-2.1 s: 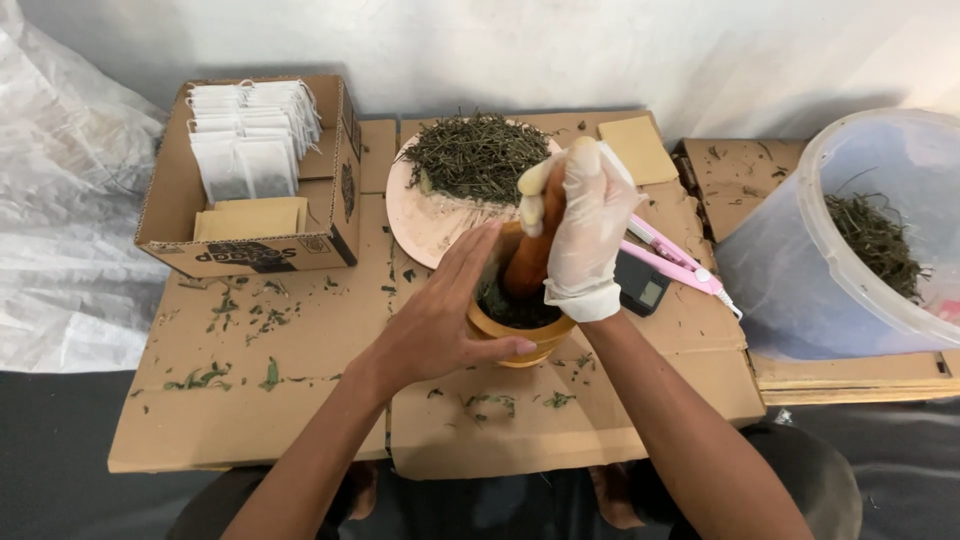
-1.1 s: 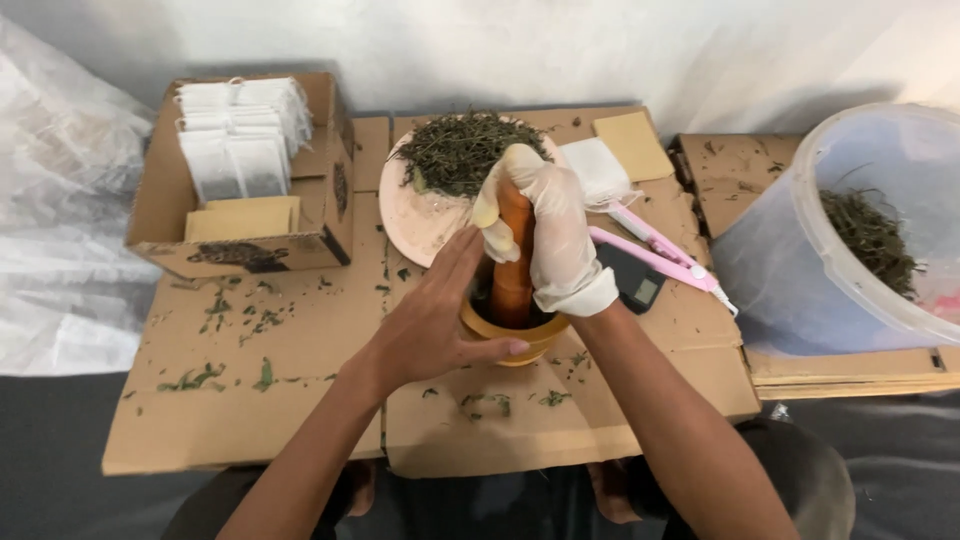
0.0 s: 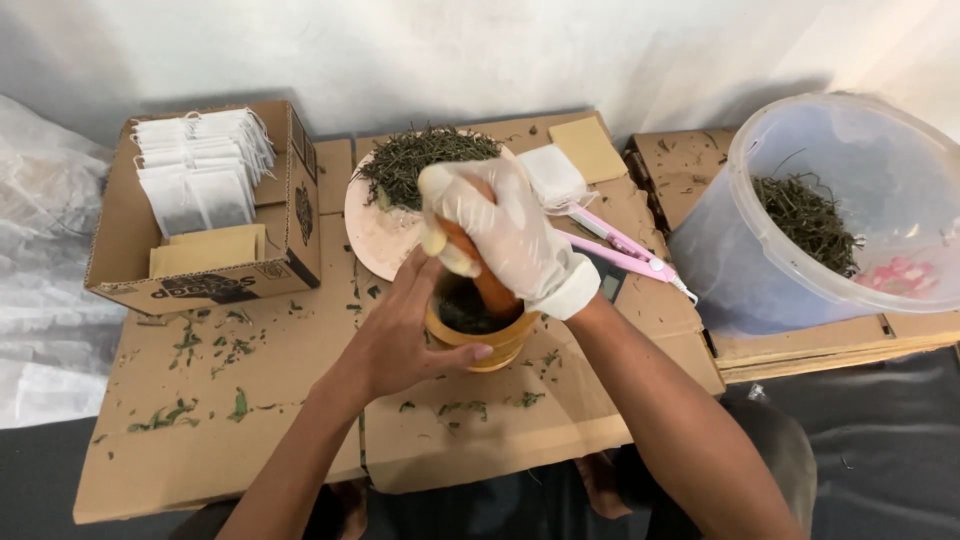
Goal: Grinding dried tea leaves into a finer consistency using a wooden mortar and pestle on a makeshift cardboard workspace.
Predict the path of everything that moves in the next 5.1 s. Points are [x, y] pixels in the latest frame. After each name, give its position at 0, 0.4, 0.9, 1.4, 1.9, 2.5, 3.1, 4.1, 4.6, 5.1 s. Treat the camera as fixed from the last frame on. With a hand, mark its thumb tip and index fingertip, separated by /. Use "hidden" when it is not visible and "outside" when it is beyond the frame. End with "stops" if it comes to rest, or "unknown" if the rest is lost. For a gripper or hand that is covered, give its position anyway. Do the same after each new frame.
wooden pestle: [477, 258] [466, 238] [466, 283] [464, 232] [471, 271] [468, 250] [503, 245] [459, 249] [495, 255] [477, 243]
left hand: [490, 362]/[449, 251] [494, 358]/[455, 238] [495, 357]/[454, 244] [489, 350]/[451, 237] [491, 350]/[457, 242] [489, 351]/[450, 235] [491, 349]/[451, 236] [502, 351]/[452, 239] [484, 365]/[452, 229] [505, 359]/[448, 237]
right hand: [424, 187]/[426, 219] [477, 131]/[450, 182] [399, 239]/[408, 268] [469, 136]/[449, 178] [415, 217]/[434, 268] [476, 177]/[466, 199] [512, 133]/[502, 189] [411, 193]/[424, 252] [482, 173]/[483, 207] [500, 143]/[461, 192]

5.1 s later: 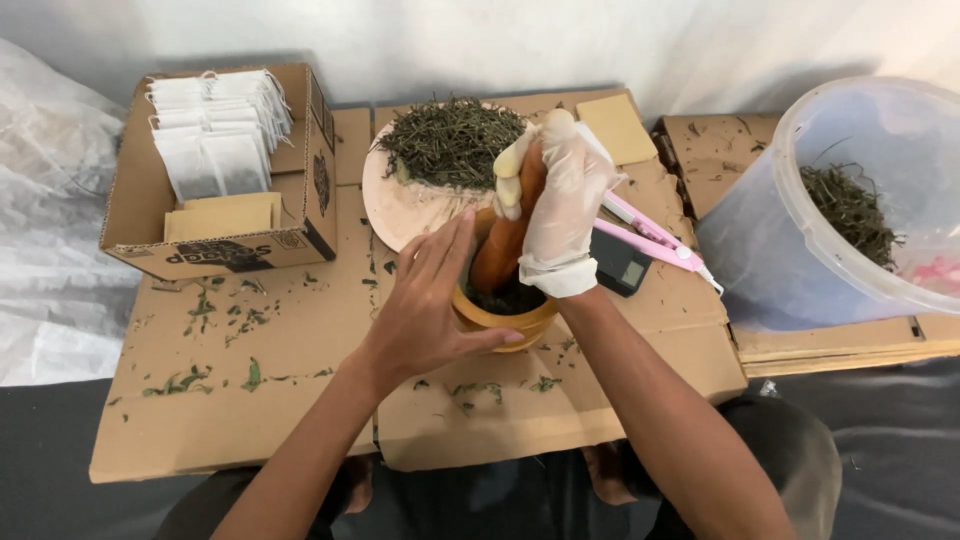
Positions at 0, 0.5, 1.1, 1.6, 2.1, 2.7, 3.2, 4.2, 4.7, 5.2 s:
wooden pestle: [511, 222] [522, 228] [514, 247] [513, 221] [534, 221] [541, 227] [507, 235] [511, 214] [518, 225] [501, 241]
left hand: [528, 344]/[476, 215] [534, 341]/[470, 217] [533, 342]/[469, 220] [529, 334]/[466, 218] [527, 331]/[468, 224] [527, 330]/[469, 222] [530, 328]/[469, 224] [534, 329]/[467, 216] [543, 330]/[466, 225] [510, 342]/[475, 225]
right hand: [544, 115]/[497, 167] [495, 156]/[468, 209] [483, 170]/[470, 213] [554, 105]/[505, 152] [567, 132]/[510, 183] [544, 117]/[510, 196] [550, 133]/[495, 181] [507, 224]/[500, 191] [537, 135]/[504, 195] [484, 120]/[474, 203]

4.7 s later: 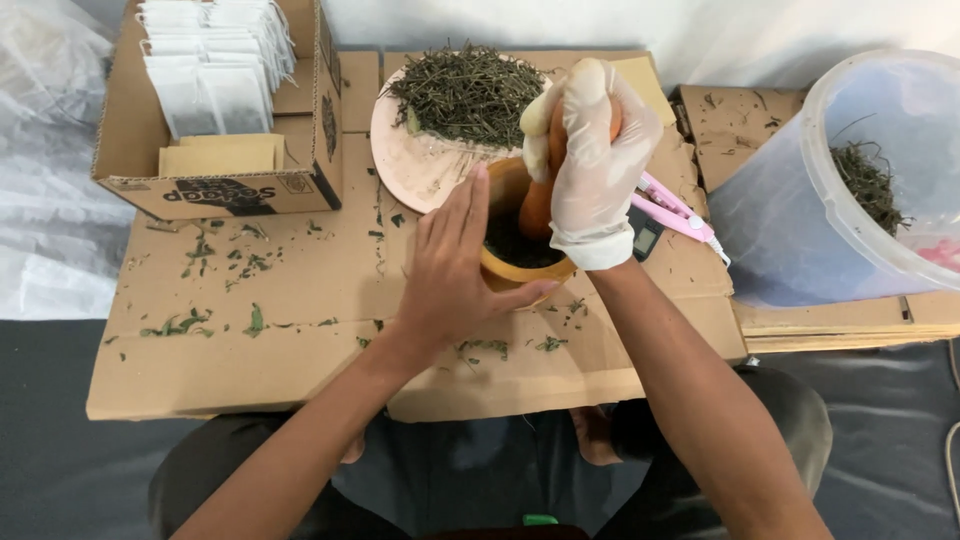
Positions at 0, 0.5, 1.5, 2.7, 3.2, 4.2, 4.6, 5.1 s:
wooden pestle: [555, 168] [537, 184] [576, 167] [566, 160] [557, 157] [545, 185] [554, 154] [548, 180]
left hand: [558, 286]/[488, 174] [523, 298]/[496, 175] [530, 292]/[500, 175] [540, 287]/[500, 169] stops
right hand: [589, 66]/[539, 137] [531, 48]/[511, 141] [628, 6]/[563, 111] [586, 68]/[532, 143] [560, 55]/[521, 119] [566, 85]/[526, 163] [590, 53]/[545, 130] [552, 101]/[542, 180]

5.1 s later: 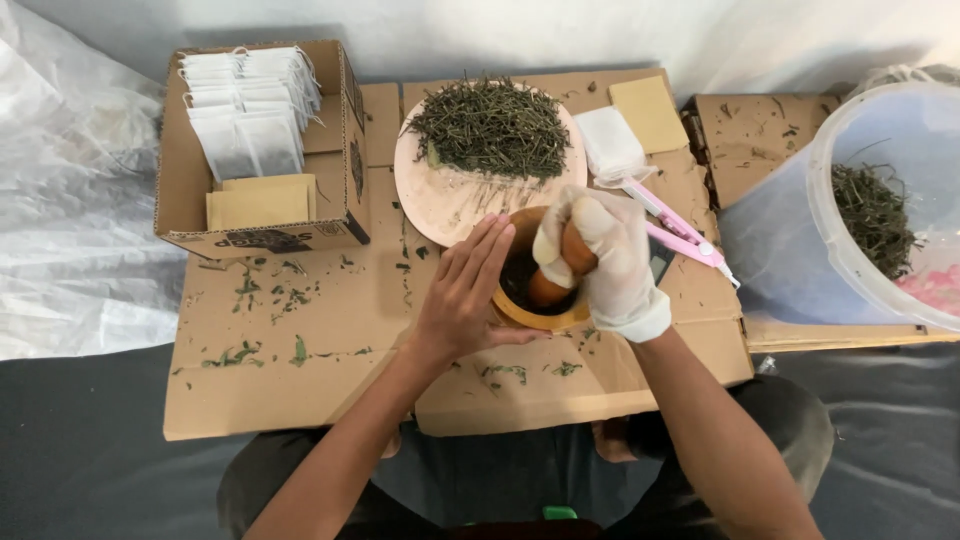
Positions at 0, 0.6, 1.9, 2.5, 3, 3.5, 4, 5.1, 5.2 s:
wooden pestle: [564, 262] [543, 260] [541, 240] [539, 267] [551, 230] [580, 246] [582, 276] [560, 235] [550, 235]
right hand: [567, 199]/[559, 258] [536, 186]/[521, 263] [558, 148]/[539, 223] [529, 218]/[515, 262] [595, 146]/[554, 198] [610, 170]/[560, 227] [588, 229]/[550, 278] [565, 147]/[533, 205] [571, 149]/[534, 203]

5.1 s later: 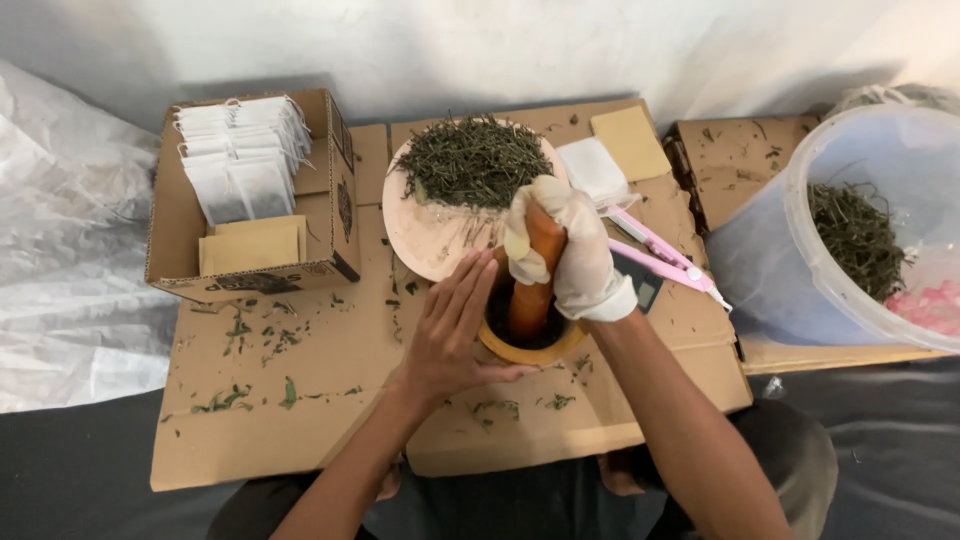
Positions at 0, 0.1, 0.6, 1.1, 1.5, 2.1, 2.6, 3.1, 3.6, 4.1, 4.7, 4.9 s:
wooden pestle: [535, 270] [525, 270] [540, 263] [572, 272] [558, 276] [542, 284] [549, 277] [558, 299] [528, 294] [532, 265] [535, 271] [521, 248]
right hand: [534, 184]/[508, 241] [540, 186]/[509, 239] [565, 189]/[546, 254] [592, 198]/[554, 237] [630, 187]/[565, 229] [591, 209]/[547, 256] [605, 214]/[554, 258] [616, 238]/[550, 277] [495, 264]/[492, 300] [514, 204]/[508, 243] [513, 209]/[497, 249] [487, 190]/[485, 225]

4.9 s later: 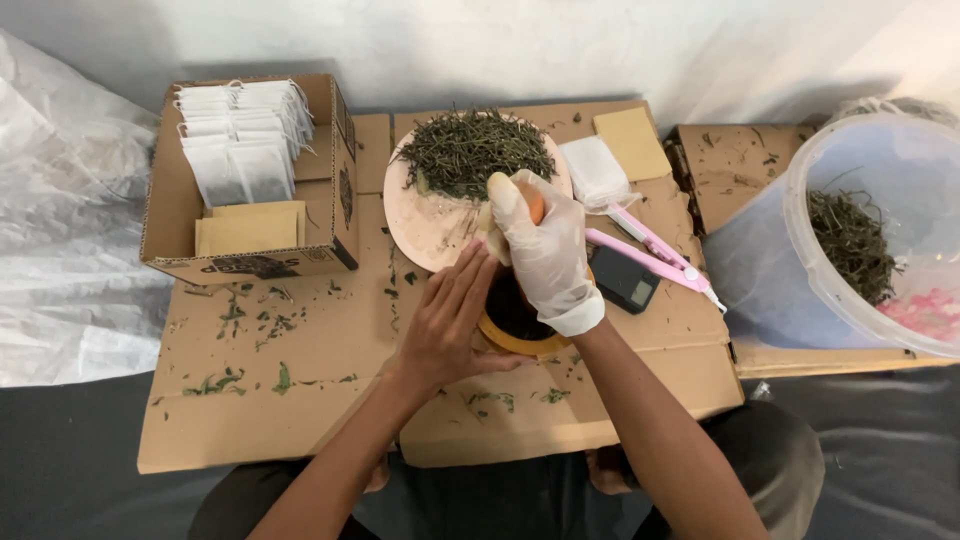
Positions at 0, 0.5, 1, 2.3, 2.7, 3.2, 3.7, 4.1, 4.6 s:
wooden pestle: [523, 237] [535, 255] [555, 246] [519, 255] [529, 260] [532, 260] [544, 276] [539, 266] [539, 279]
right hand: [493, 177]/[488, 213] [539, 155]/[517, 205] [592, 142]/[539, 190] [516, 206]/[485, 235] [560, 187]/[526, 206] [522, 190]/[526, 255] [571, 188]/[534, 233] [552, 185]/[528, 249] [517, 223]/[510, 264]

